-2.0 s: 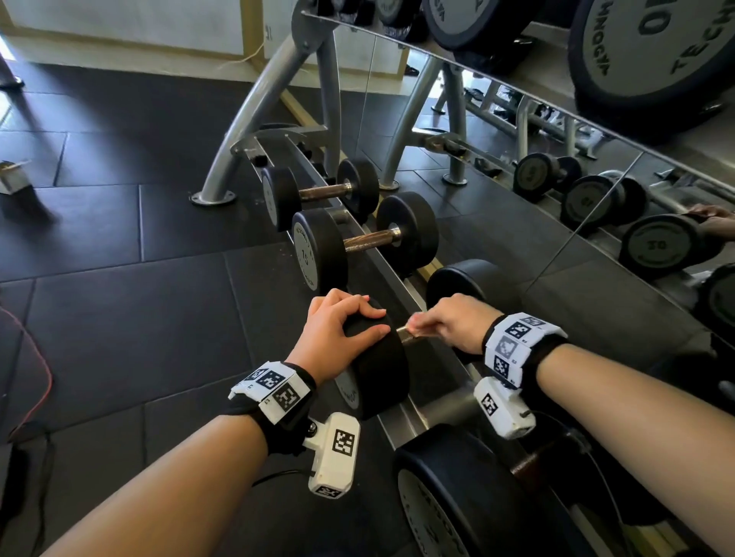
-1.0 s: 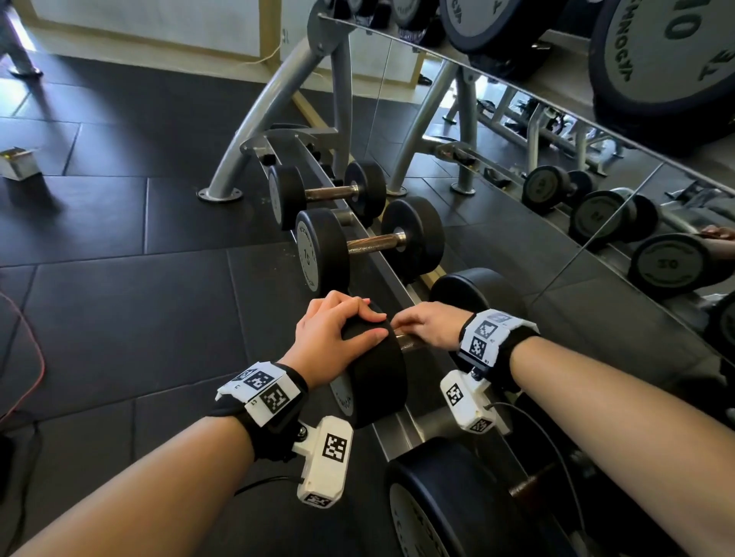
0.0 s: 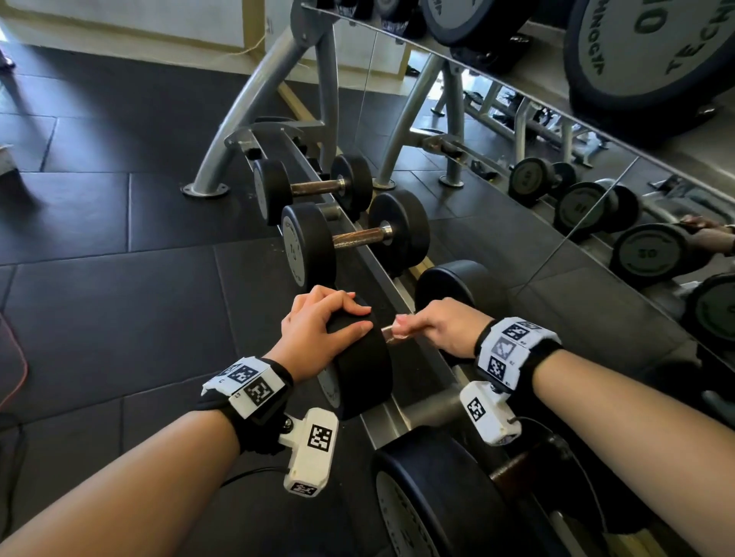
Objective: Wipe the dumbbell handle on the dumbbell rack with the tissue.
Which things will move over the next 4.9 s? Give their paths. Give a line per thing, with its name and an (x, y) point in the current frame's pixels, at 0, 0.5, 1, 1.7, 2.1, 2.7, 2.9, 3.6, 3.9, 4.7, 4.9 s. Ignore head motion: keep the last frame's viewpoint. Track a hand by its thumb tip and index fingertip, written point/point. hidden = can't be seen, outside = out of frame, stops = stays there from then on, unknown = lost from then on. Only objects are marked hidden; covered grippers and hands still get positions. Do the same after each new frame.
orange-stained tissue: (399, 330) (438, 344) (441, 331) (423, 333) (383, 336) (386, 333) (427, 327) (411, 334) (380, 329) (350, 166) (343, 154)
left hand: (369, 327)/(368, 313) (368, 328)/(368, 317) (360, 332)/(364, 298) (355, 337)/(361, 305) (356, 332)/(365, 308) (347, 329)/(364, 311) (345, 330)/(363, 310) (347, 325)/(365, 309) (336, 312)/(359, 303) (332, 166)/(342, 138) (338, 147)/(339, 143)
right hand: (413, 330)/(391, 331) (425, 328)/(418, 330) (447, 312)/(439, 323) (437, 314)/(429, 319) (386, 334)/(382, 336) (388, 332)/(388, 335) (433, 317)/(432, 324) (419, 315)/(415, 329) (379, 331)/(376, 331) (365, 180)/(363, 175) (360, 167)/(353, 156)

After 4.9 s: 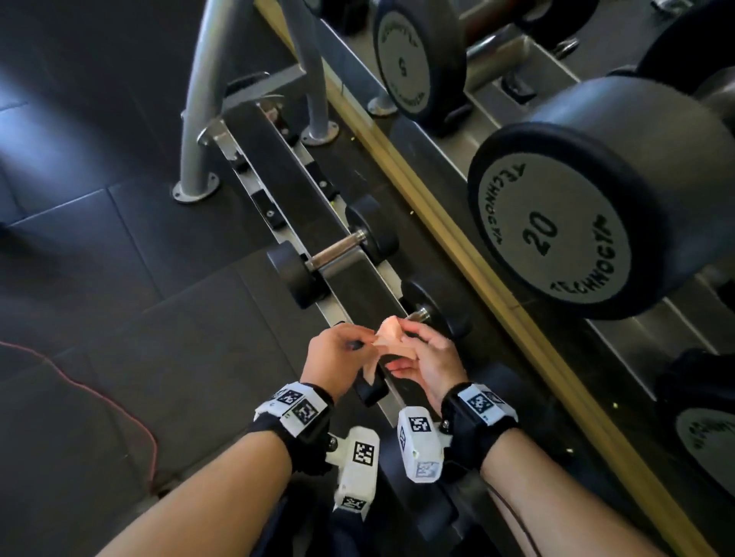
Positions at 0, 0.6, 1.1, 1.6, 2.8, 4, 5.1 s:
orange-stained tissue: (386, 342) (368, 322) (379, 331) (382, 333) (403, 318) (401, 325) (376, 348)
left hand: (382, 348)/(382, 344) (346, 306)/(352, 310) (359, 325)/(369, 324) (369, 337)/(379, 336) (357, 363)/(350, 330) stops
right hand: (404, 339)/(394, 325) (367, 342)/(381, 313) (374, 343)/(376, 327) (379, 341)/(391, 297) (399, 320)/(398, 317) (402, 333)/(398, 325) (377, 352)/(374, 348)

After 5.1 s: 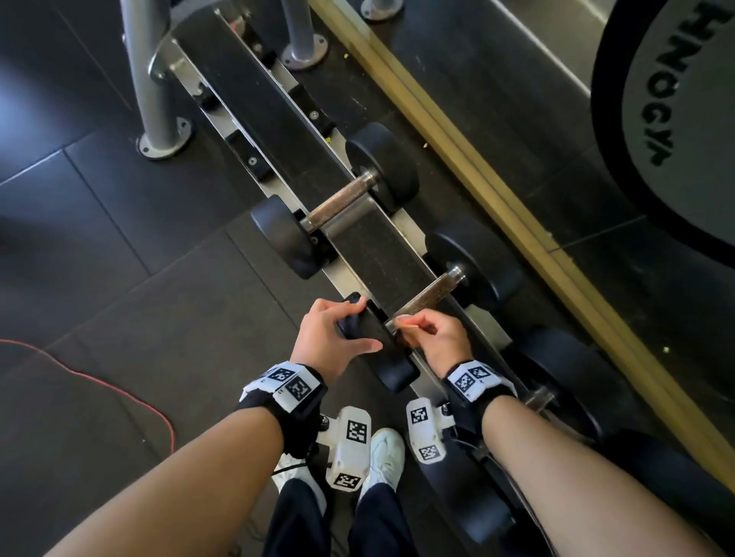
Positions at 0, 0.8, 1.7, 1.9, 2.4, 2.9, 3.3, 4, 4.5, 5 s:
orange-stained tissue: (401, 323) (413, 328) (458, 290) (455, 290) (410, 330) (430, 314) (412, 321) (411, 299) (402, 313) (407, 318)
right hand: (403, 327)/(400, 323) (410, 324)/(411, 326) (454, 294)/(458, 290) (444, 302)/(457, 285) (406, 328)/(408, 328) (428, 318)/(429, 314) (410, 317)/(413, 330) (425, 296)/(408, 294) (424, 313)/(397, 310) (423, 316)/(398, 313)

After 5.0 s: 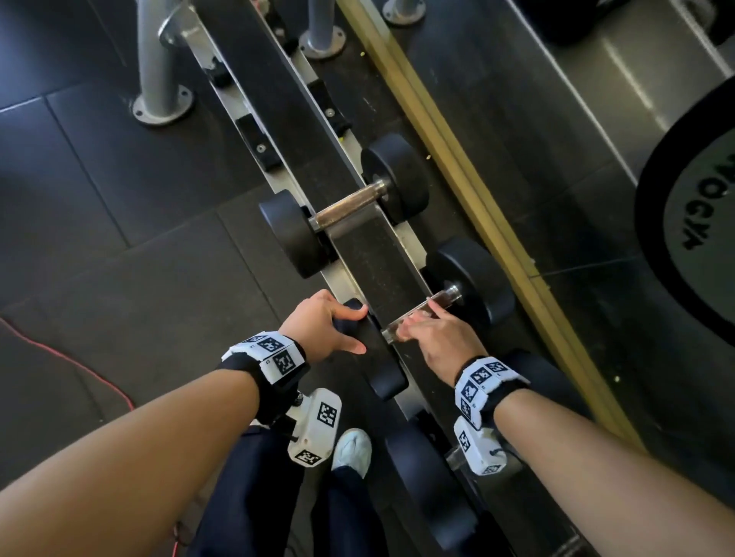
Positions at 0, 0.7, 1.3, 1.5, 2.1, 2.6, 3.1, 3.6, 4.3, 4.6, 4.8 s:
orange-stained tissue: (404, 331) (373, 215) (350, 214) (328, 215) (338, 201) (349, 193) (344, 198) (328, 162) (337, 195) (312, 209) (341, 195)
left hand: (365, 348)/(369, 311) (298, 229)/(288, 187) stops
right hand: (420, 331)/(396, 325) (377, 211)/(376, 214) (353, 207)/(350, 205) (327, 215)/(327, 218) (335, 203)/(332, 204) (346, 191)/(342, 188) (346, 188)/(344, 190) (338, 167)/(336, 159) (349, 204)/(330, 194) (326, 207)/(307, 207) (346, 204)/(337, 194)

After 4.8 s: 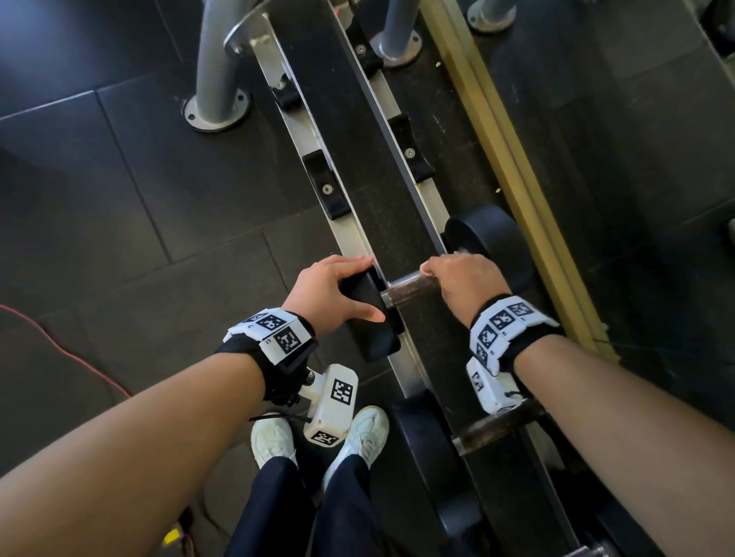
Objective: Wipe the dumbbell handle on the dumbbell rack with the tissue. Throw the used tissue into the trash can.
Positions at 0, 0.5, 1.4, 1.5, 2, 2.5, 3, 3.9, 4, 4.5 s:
orange-stained tissue: (426, 272) (409, 280) (438, 309) (445, 312) (452, 291) (454, 293) (452, 292) outside hidden hidden
left hand: (380, 317)/(370, 258) (381, 320)/(366, 251) (380, 318)/(362, 248) (380, 317)/(362, 248) (380, 317)/(364, 248) (380, 318)/(365, 249) (381, 317)/(366, 250) outside/(563, 535) unknown
right hand: (432, 285)/(421, 270) (423, 298)/(403, 275) (452, 321)/(431, 303) (455, 323)/(442, 308) (454, 300)/(455, 287) (449, 303)/(455, 288) (448, 299)/(456, 284) outside unknown

